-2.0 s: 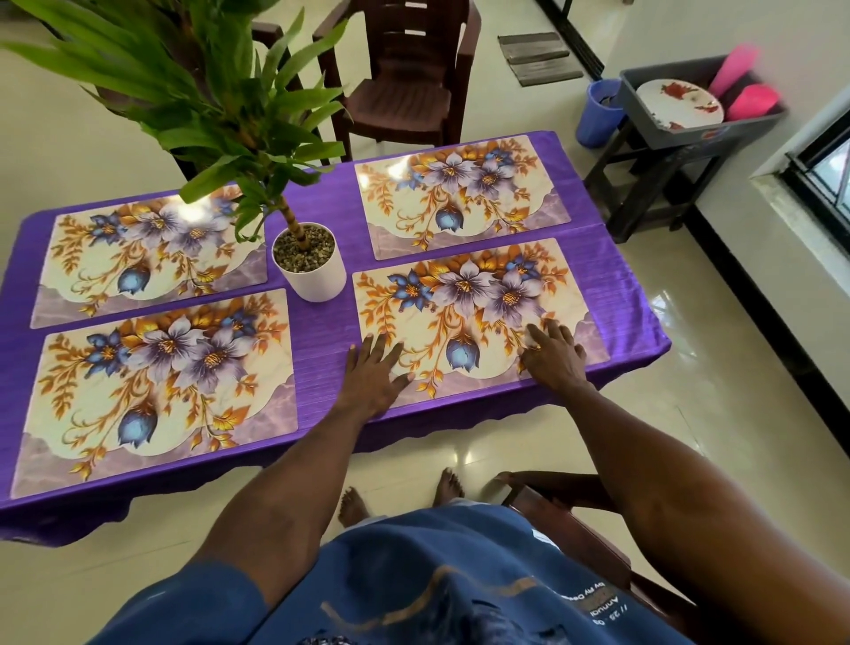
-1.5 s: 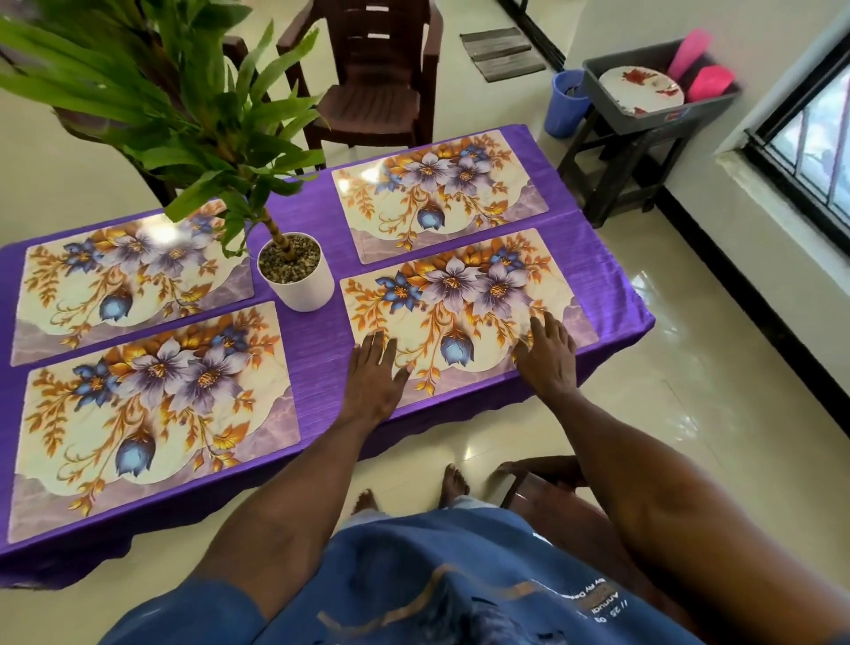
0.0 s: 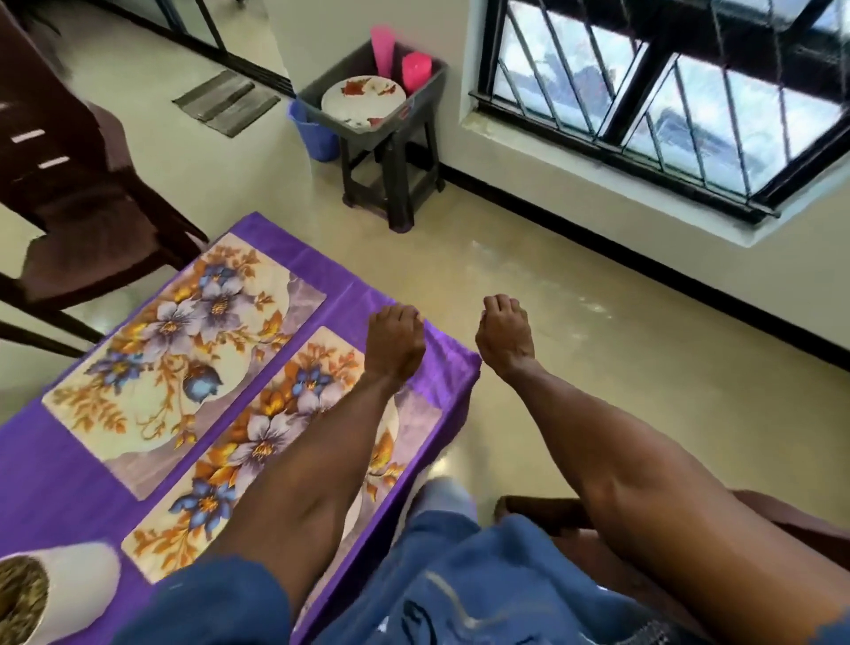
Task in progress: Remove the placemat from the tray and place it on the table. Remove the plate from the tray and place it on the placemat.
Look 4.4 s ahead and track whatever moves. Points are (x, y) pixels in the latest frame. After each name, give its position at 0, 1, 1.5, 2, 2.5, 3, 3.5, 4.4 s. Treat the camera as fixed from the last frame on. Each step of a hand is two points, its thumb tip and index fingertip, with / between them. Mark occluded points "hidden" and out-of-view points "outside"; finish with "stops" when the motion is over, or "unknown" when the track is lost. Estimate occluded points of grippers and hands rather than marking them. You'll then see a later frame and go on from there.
white plate with rose pattern: (363, 102) (363, 102) (363, 102) (363, 102) (361, 98) (365, 116) (364, 113) (338, 83)
left hand: (411, 316)/(410, 322) (447, 213)/(445, 222) (428, 140)/(426, 146) (356, 80)/(351, 83) (333, 80)/(328, 91) (329, 100)/(324, 108) (325, 102)/(324, 107) (294, 71)/(301, 95)
right hand: (491, 326)/(489, 314) (498, 197)/(493, 204) (474, 107)/(472, 115) (405, 63)/(404, 68) (391, 74)/(394, 81) (394, 88)/(396, 96) (400, 91)/(398, 95) (352, 25)/(354, 37)

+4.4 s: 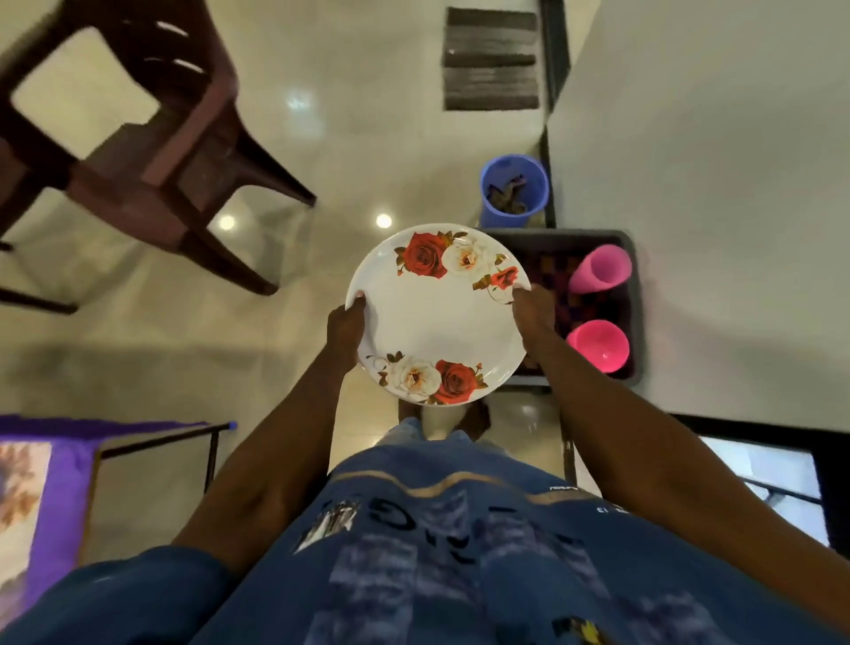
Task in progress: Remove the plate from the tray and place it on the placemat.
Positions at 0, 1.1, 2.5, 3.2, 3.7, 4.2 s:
white plate with rose pattern: (440, 314) (26, 327) outside outside outside outside
left hand: (363, 290)/(360, 305) outside outside outside outside outside
right hand: (516, 292)/(510, 300) (13, 236)/(37, 243) outside outside outside outside

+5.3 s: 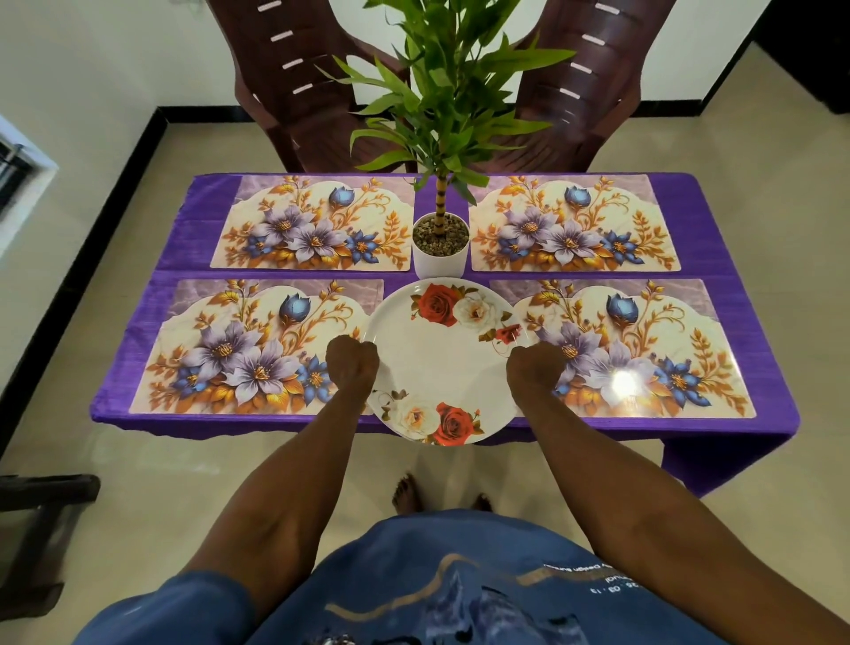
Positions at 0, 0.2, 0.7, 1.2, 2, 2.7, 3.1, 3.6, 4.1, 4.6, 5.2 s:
white plate with rose pattern: (444, 360) (443, 361) (443, 364) (441, 361) (352, 356) (250, 342) (255, 344) (259, 344) (259, 345) (255, 339) (403, 342)
white plate with rose pattern: hidden hidden hidden hidden (364, 439) (244, 421) hidden hidden hidden (261, 347) (261, 347)
left hand: (368, 345)/(361, 350) (368, 346)/(362, 352) (372, 345)/(363, 352) (362, 343)/(350, 352) (258, 342)/(254, 344) (168, 326)/(168, 327) (175, 329)/(180, 335) (181, 330)/(177, 334) (181, 333)/(177, 338) (171, 322)/(170, 328) (316, 317)/(310, 318)
right hand: (525, 370)/(538, 359) (521, 376)/(532, 357) (516, 368)/(526, 357) (524, 343)/(529, 344) (430, 323)/(459, 312) (333, 325)/(347, 320) (332, 331)/(347, 322) (325, 332)/(350, 326) (332, 334)/(352, 332) (335, 323)/(350, 327) (499, 328)/(504, 328)

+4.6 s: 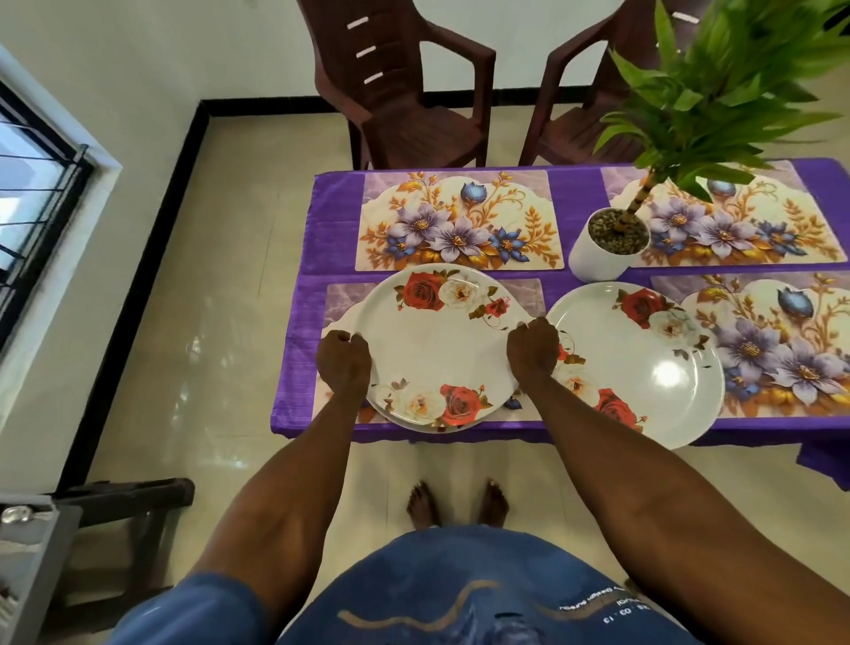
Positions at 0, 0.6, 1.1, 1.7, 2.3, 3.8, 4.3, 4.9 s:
white plate with rose pattern: (440, 346) (605, 344) (809, 337) (807, 344) (809, 343) (815, 328) stops
white plate with rose pattern: (632, 364) (632, 364) (632, 364) (632, 364) (632, 364) (632, 364) (593, 361) (596, 354)
left hand: (356, 331)/(349, 337) (520, 322)/(508, 322) (729, 312)/(712, 307) (740, 325)/(721, 319) (757, 332)/(742, 331) (638, 352)/(621, 345) (562, 367)/(545, 358) (570, 365)/(554, 350)
right hand: (523, 327)/(530, 330) (714, 328)/(706, 327) outside outside outside (735, 348)/(724, 330) (706, 379)/(723, 373) (724, 376)/(725, 371)

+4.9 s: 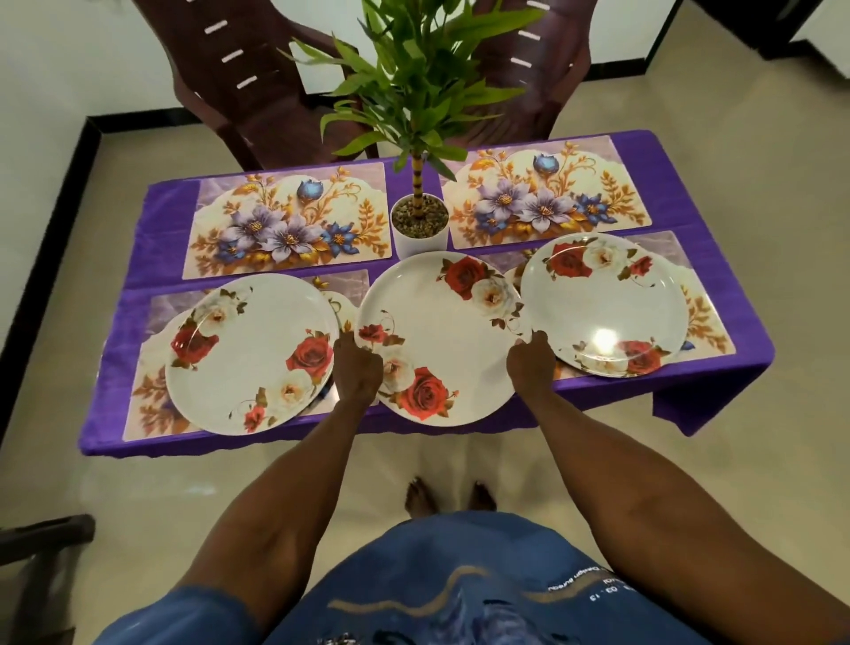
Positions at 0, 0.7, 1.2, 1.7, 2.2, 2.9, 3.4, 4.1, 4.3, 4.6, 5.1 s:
white plate with rose pattern: (442, 338) (646, 293) outside (849, 209) (755, 111) (631, 96) (602, 130) (549, 174) (543, 174) stops
left hand: (377, 352)/(367, 339) (578, 250)/(560, 253) (787, 225)/(765, 236) (795, 172)/(774, 189) (723, 98)/(706, 119) (645, 116)/(638, 139) (654, 153)/(650, 175) (615, 183)/(615, 193) (610, 181)/(610, 192) (606, 180)/(608, 190) (601, 170)/(611, 174)
right hand: (523, 345)/(530, 340) (751, 310)/(753, 317) outside outside (810, 78)/(804, 91) (618, 44)/(610, 54) (555, 85)/(543, 95) (494, 159)/(482, 168) (488, 162)/(475, 172) (483, 174)/(471, 183) (486, 178)/(468, 189)

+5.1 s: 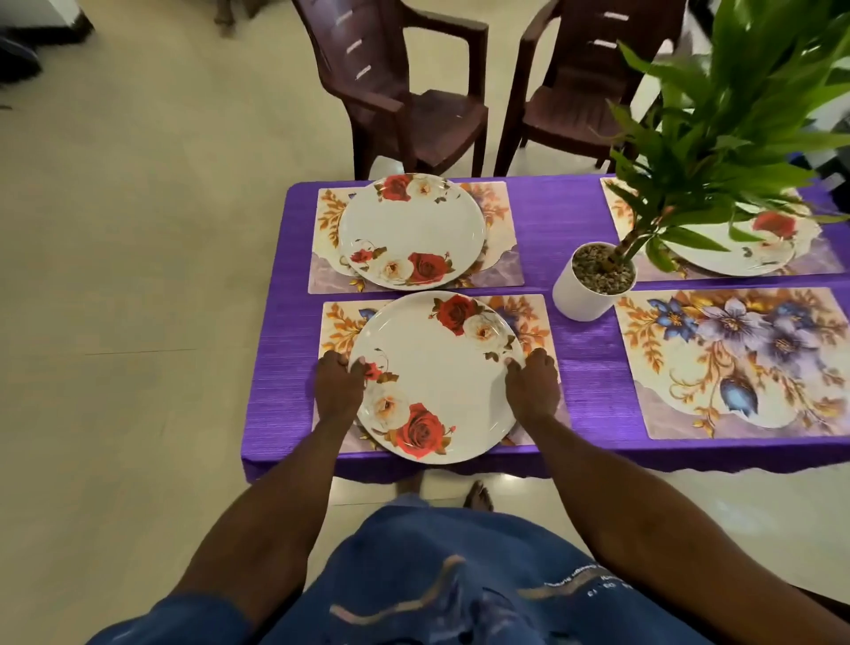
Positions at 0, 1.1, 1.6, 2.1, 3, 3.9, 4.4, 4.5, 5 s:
white plate with rose pattern: (437, 376) (451, 365) (594, 396) (754, 403) (766, 375) (759, 365) stops
left hand: (361, 358)/(345, 362) (370, 340)/(358, 344) (510, 363)/(495, 367) (666, 358)/(654, 365) (681, 357)/(661, 359) (677, 350)/(658, 357) (674, 349)/(654, 356) stops
right hand: (511, 359)/(531, 356) (542, 350)/(548, 355) (700, 387)/(697, 390) outside outside/(848, 366) (849, 347)/(838, 349) (835, 345)/(832, 354) (835, 346)/(831, 354) (838, 342)/(827, 348)

